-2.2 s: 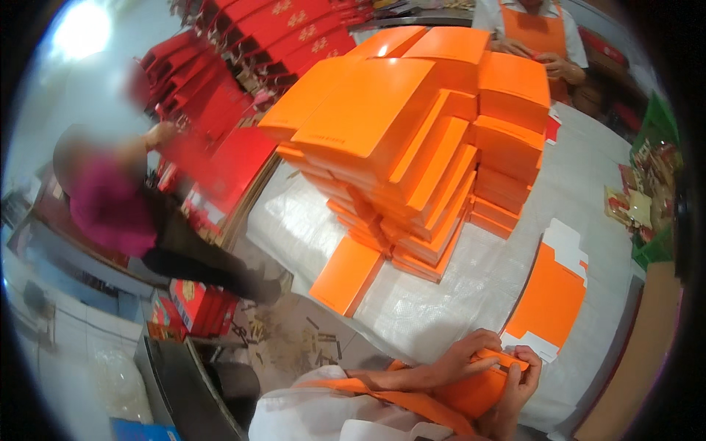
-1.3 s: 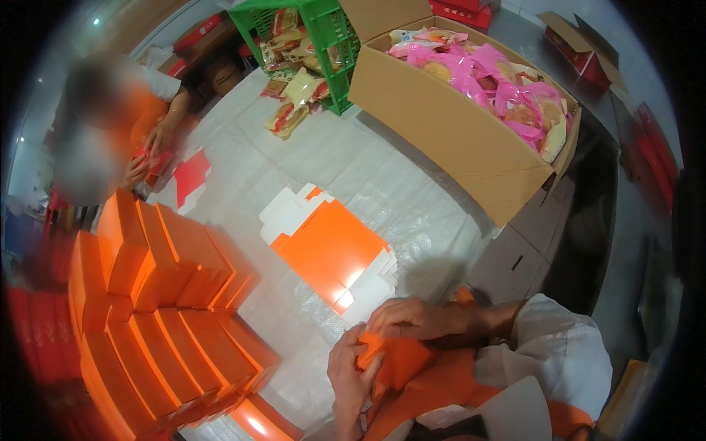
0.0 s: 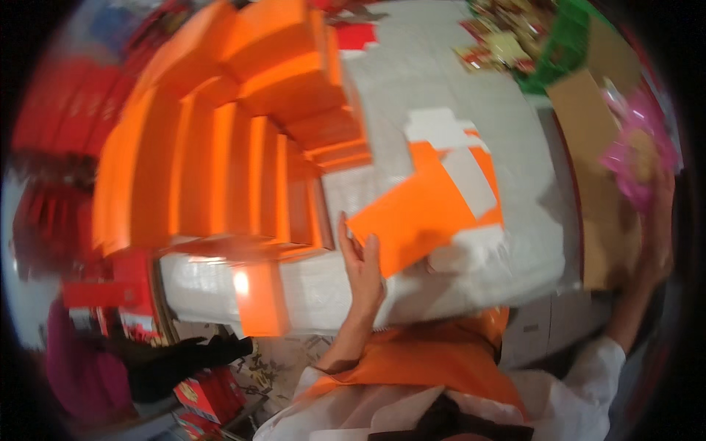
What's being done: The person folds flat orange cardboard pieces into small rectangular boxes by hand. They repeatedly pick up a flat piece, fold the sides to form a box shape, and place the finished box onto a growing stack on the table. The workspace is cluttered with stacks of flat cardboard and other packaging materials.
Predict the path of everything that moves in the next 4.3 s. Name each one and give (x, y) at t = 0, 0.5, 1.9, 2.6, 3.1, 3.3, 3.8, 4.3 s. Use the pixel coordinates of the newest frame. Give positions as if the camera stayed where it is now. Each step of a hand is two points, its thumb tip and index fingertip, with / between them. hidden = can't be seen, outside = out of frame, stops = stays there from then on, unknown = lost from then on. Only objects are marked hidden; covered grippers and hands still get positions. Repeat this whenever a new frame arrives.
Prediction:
orange cardboard box: (414, 217) (422, 228) (439, 320) (440, 321) (437, 307) (449, 269) outside (246, 27)
pink wrapped pastry: (638, 154) (486, 167) hidden hidden hidden hidden hidden hidden
left hand: (375, 235)/(350, 214) (387, 249)/(361, 226) (427, 300)/(416, 284) (423, 292)/(425, 286) (412, 291)/(413, 281) (392, 252)/(391, 231) (390, 257)/(395, 242) (433, 224)/(421, 202)
right hand: (649, 177)/(647, 156) (499, 177)/(501, 162) (464, 289)/(469, 286) (459, 286)/(457, 284) (459, 314)/(466, 275) (475, 289)/(485, 247) outside (467, 223)/(475, 187)

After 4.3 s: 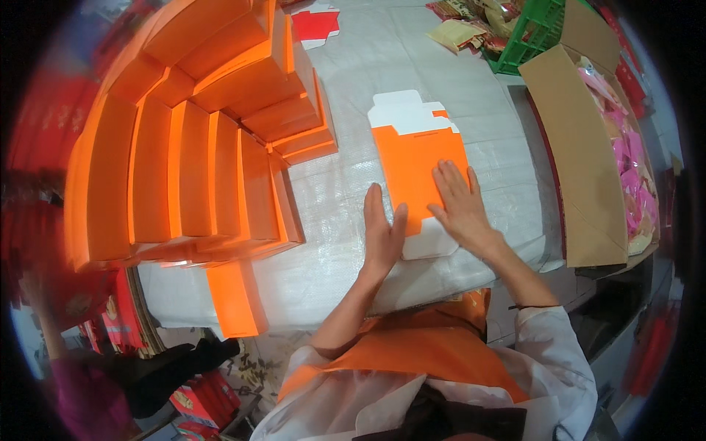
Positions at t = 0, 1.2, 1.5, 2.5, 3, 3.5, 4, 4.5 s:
orange cardboard box: (421, 171) (413, 222) (394, 214) (412, 293) (416, 295) (429, 303) (377, 210) (386, 218)
left hand: (400, 209)/(385, 188) (402, 227)/(394, 210) (378, 230)/(377, 223) (399, 284)/(383, 274) (397, 275)/(397, 265) (404, 289)/(403, 272) (320, 206)/(316, 190) (330, 221)/(328, 209)
right hand: (435, 205)/(440, 168) (419, 260)/(415, 239) (416, 306)/(403, 297) (430, 272)/(432, 254) (432, 260)/(426, 256) (433, 274)/(427, 267) (646, 200)/(660, 184) (666, 208)/(665, 202)

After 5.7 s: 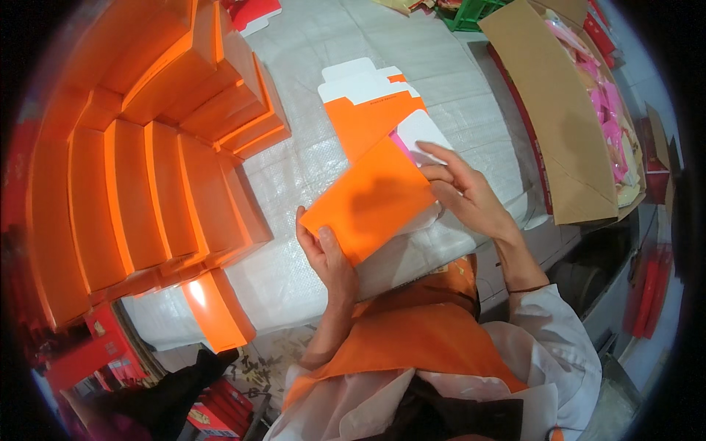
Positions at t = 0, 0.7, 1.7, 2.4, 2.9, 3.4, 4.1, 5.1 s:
orange cardboard box: (370, 201) (406, 286) (405, 287) (402, 286) (404, 287) (392, 202) (301, 184) (282, 183)
flat orange box blank: (370, 121) (370, 121) (370, 121) (370, 121) (370, 121) (370, 121) (370, 121) (386, 140)
pink wrapped pastry: (402, 146) (383, 258) hidden hidden hidden hidden hidden hidden
left hand: (322, 227)/(303, 210) (387, 283)/(368, 248) (374, 264)/(384, 254) (376, 261)/(378, 250) (384, 273)/(381, 262) (300, 227)/(301, 209) (297, 278)/(292, 270) (388, 168)/(354, 143)
right hand: (436, 179)/(428, 142) (414, 252)/(402, 232) (431, 242)/(430, 243) (417, 249)/(414, 238) (424, 252)/(417, 249) (433, 217)/(431, 162) (341, 196)/(337, 162) (396, 198)/(389, 171)

